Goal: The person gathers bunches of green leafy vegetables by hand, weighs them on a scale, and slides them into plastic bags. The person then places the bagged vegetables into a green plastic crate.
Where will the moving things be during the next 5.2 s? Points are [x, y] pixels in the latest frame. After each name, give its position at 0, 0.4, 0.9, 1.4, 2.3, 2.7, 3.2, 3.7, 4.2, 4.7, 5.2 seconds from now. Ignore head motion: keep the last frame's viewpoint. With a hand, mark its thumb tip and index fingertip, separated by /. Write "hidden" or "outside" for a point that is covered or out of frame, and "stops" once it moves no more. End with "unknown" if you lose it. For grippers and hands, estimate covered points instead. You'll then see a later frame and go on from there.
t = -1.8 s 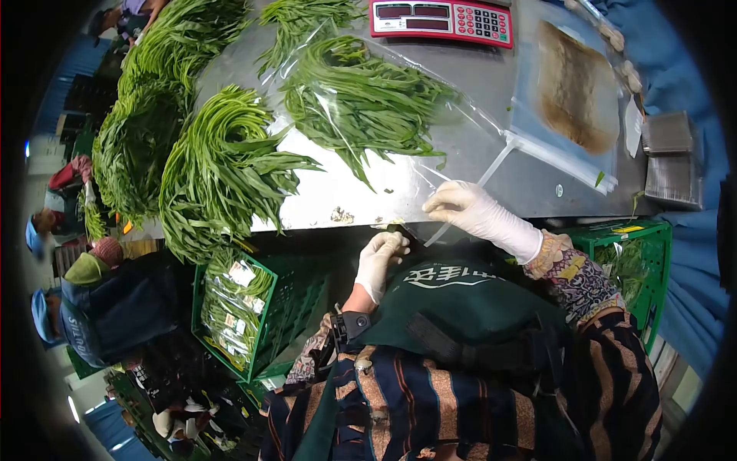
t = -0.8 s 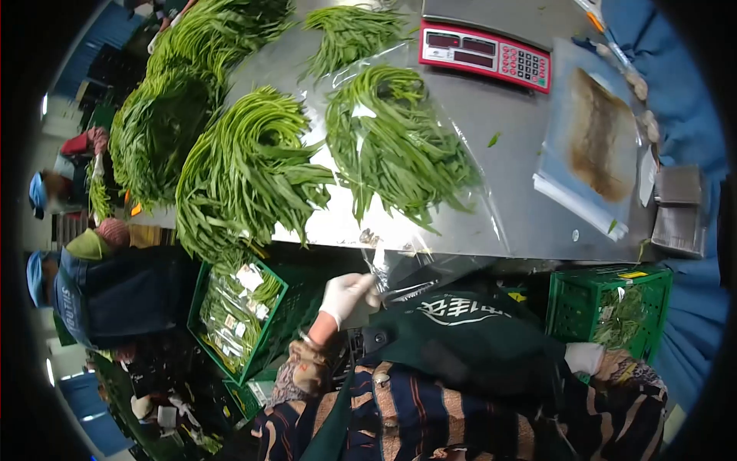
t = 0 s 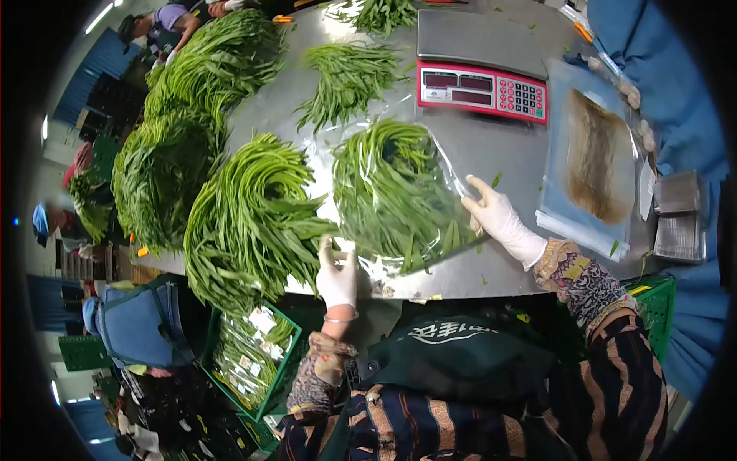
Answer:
clear bag packed with leafy greens: [397, 198] [428, 179] [696, 316] [612, 379] hidden hidden hidden hidden hidden hidden hidden
curled bunch of leafy greens: [271, 205] [271, 205] [271, 205] [271, 205] [271, 205] [280, 203] [289, 209] [287, 210] [277, 206] [287, 209] [302, 207]
left hand: [348, 250]/[336, 240] [405, 207]/[404, 185] [625, 327]/[620, 319] [601, 381]/[604, 363] [350, 184]/[343, 168] [219, 186]/[216, 180] [240, 162]/[242, 153] [249, 151]/[250, 157] [233, 168]/[227, 160] [246, 167]/[244, 165] [263, 171]/[251, 161]
right hand: [465, 202]/[465, 204] [532, 132]/[502, 155] unknown

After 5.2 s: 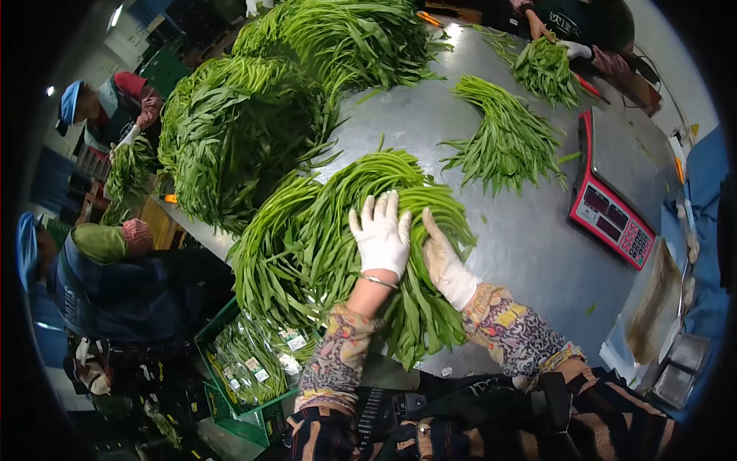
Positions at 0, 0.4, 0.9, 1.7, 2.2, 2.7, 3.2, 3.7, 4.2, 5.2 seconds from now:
curled bunch of leafy greens: [420, 265] [421, 266] [416, 263] [629, 291] [698, 175] [648, 178] [656, 184] [656, 184] [662, 172] [661, 180]
single green stalk: hidden hidden hidden [539, 198] [504, 225] [504, 225] [508, 262] [455, 295] hidden hidden
left hand: [407, 213]/[390, 190] [411, 209]/[397, 190] [403, 187]/[390, 166] [638, 339]/[658, 265] [690, 191]/[663, 151] [611, 212]/[595, 179] [478, 294]/[482, 282] [395, 330]/[401, 315] [567, 142]/[581, 115] [646, 174]/[648, 147]
right hand: [435, 206]/[405, 206] [433, 208]/[409, 212] [441, 221]/[416, 216] [665, 307]/[642, 261] [699, 165]/[685, 149] [641, 136]/[639, 145] [656, 142]/[657, 146] [662, 148]/[661, 148] [637, 153]/[646, 145] [710, 155]/[706, 155]

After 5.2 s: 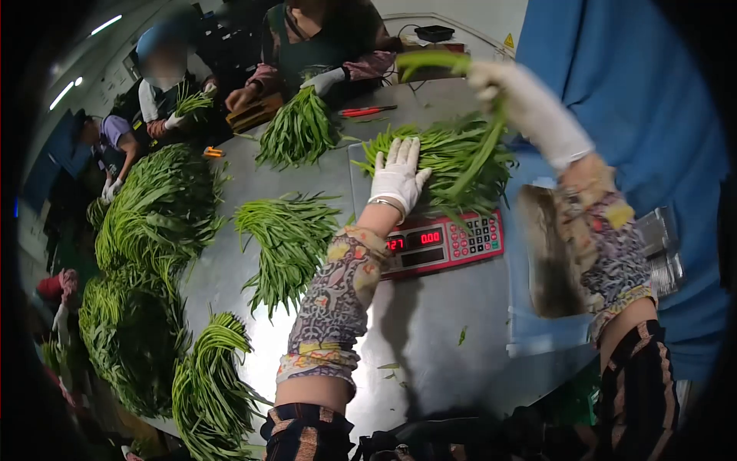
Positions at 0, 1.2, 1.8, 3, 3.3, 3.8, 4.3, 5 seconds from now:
curled bunch of leafy greens: [443, 164] [419, 172] [437, 165] [588, 244] [579, 248] [577, 266] [599, 270] [495, 397]
brown-stained plastic sheet: [553, 251] [553, 251] [553, 251] [553, 251] [558, 258] [562, 280] [582, 292] [458, 381]
small handful of green stalks: [486, 129] [275, 214] hidden hidden hidden hidden hidden hidden
left hand: [428, 171]/[414, 140] [252, 205]/[253, 203] [419, 182]/[387, 189] [539, 233]/[516, 227] [533, 218]/[521, 230] [559, 238]/[546, 245] [584, 274]/[571, 267] [421, 399]/[447, 398]
right hand: [475, 73]/[470, 81] [427, 180]/[424, 166] [412, 175]/[417, 162] [581, 200]/[581, 213] [583, 226]/[587, 229] [587, 238]/[592, 243] [608, 227]/[605, 230] [487, 367]/[476, 342]

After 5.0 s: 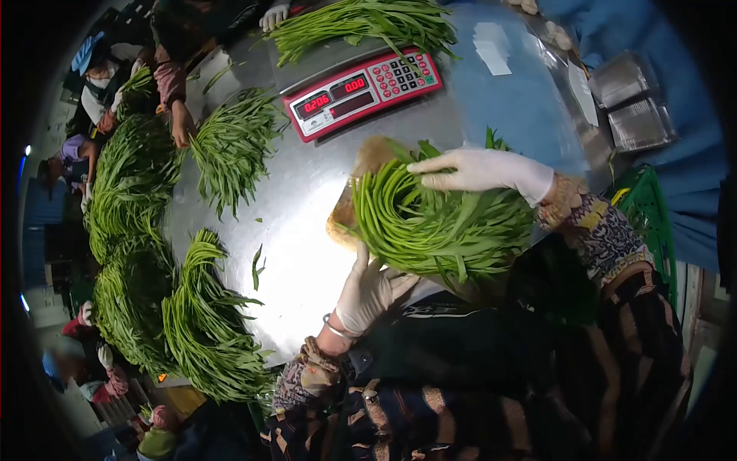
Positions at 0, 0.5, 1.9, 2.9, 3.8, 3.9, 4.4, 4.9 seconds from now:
curled bunch of leafy greens: [438, 219] [439, 247] [521, 257] [559, 269] [600, 249] [592, 252] [595, 219] [471, 226]
brown-stained plastic sheet: [409, 219] [413, 235] [498, 262] [508, 267] [573, 260] [570, 253] [567, 224] [451, 232]
clear plastic bag: [512, 98] [512, 98] [512, 98] [551, 122] [576, 159] [567, 169] [578, 205] [426, 192]
left hand: [366, 243]/[404, 243] [389, 226]/[432, 235] [437, 267]/[467, 201] [532, 170]/[536, 152] [574, 185]/[576, 180] [585, 212]/[589, 204] [564, 204]/[542, 150] [458, 286]/[466, 254]
right hand: [429, 190]/[417, 169] [426, 304]/[426, 224] [493, 290]/[477, 227] [536, 303]/[522, 248] [583, 284]/[602, 232] [576, 274]/[593, 223] [571, 252]/[601, 200] [452, 237]/[438, 174]

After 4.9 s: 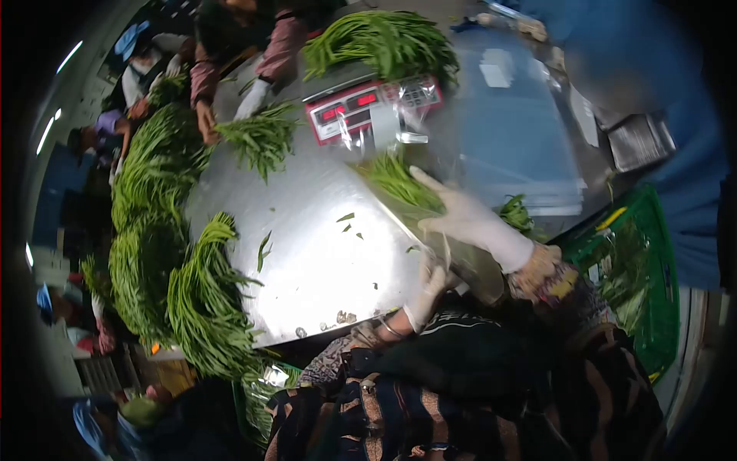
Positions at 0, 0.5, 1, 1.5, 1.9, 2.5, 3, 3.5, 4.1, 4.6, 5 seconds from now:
curled bunch of leafy greens: [432, 202] [366, 222] [337, 213] [337, 224] [330, 223] [240, 177] [292, 187] [320, 202] [325, 213] stops
brown-stained plastic sheet: [432, 225] [356, 232] [334, 228] [335, 233] [331, 235] [285, 191] [146, 56] [517, 120] stops
clear plastic bag: [409, 184] [341, 207] [320, 238] [309, 243] [315, 240] [228, 213] [260, 160] [332, 217] [344, 236] stops
left hand: [434, 275]/[449, 252] [393, 294]/[411, 278] [402, 302]/[413, 318] [399, 303]/[404, 315] [363, 326]/[352, 301] [277, 266]/[257, 248] [223, 169]/[230, 156] [344, 288]/[366, 266] [374, 304]/[384, 310] [366, 310]/[379, 314] [343, 326]/[355, 334]
right hand: [430, 227]/[420, 170] [361, 249]/[333, 213] [327, 239]/[300, 207] [313, 254]/[294, 239] [356, 275]/[333, 258] [276, 194]/[256, 177] outside [542, 181]/[535, 160] [432, 261]/[427, 257] [410, 334]/[411, 325] [527, 314]/[523, 310]

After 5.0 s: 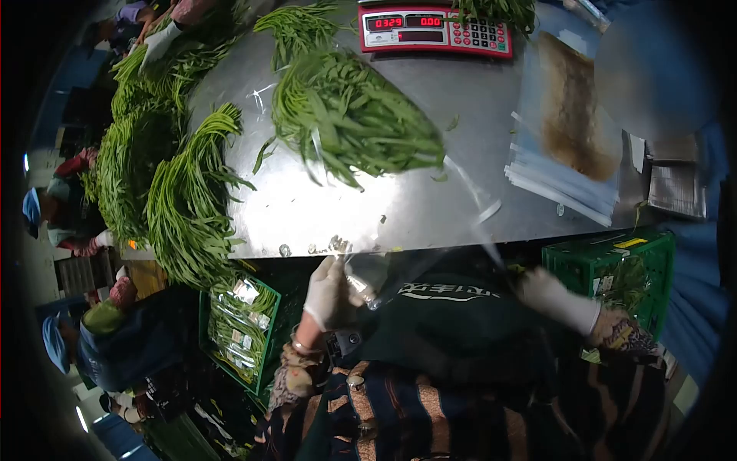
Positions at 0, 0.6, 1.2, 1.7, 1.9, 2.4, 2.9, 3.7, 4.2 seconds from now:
curled bunch of leafy greens: [351, 115] [341, 131] [341, 138] [389, 111] [608, 152] [620, 366] [607, 346] hidden hidden
brown-stained plastic sheet: [573, 106] [573, 106] [573, 106] [573, 106] [573, 106] [573, 106] [582, 106] [574, 83] [574, 83]
clear plastic bag: [368, 144] [350, 155] [339, 141] [394, 110] [614, 156] [620, 366] [607, 346] hidden hidden
bunch of long-stemmed leafy greens: [495, 12] [495, 12] [495, 12] [495, 12] [495, 12] [495, 12] [495, 12] outside outside
left hand: [337, 256]/[349, 268] [321, 243]/[332, 221] [267, 202]/[241, 185] [353, 134]/[349, 117] [518, 175]/[518, 160] [616, 366]/[619, 351] [609, 158]/[609, 154] outside outside
right hand: [528, 301]/[526, 295] [459, 196]/[442, 191] [405, 124]/[411, 133] [534, 50]/[517, 46] unknown

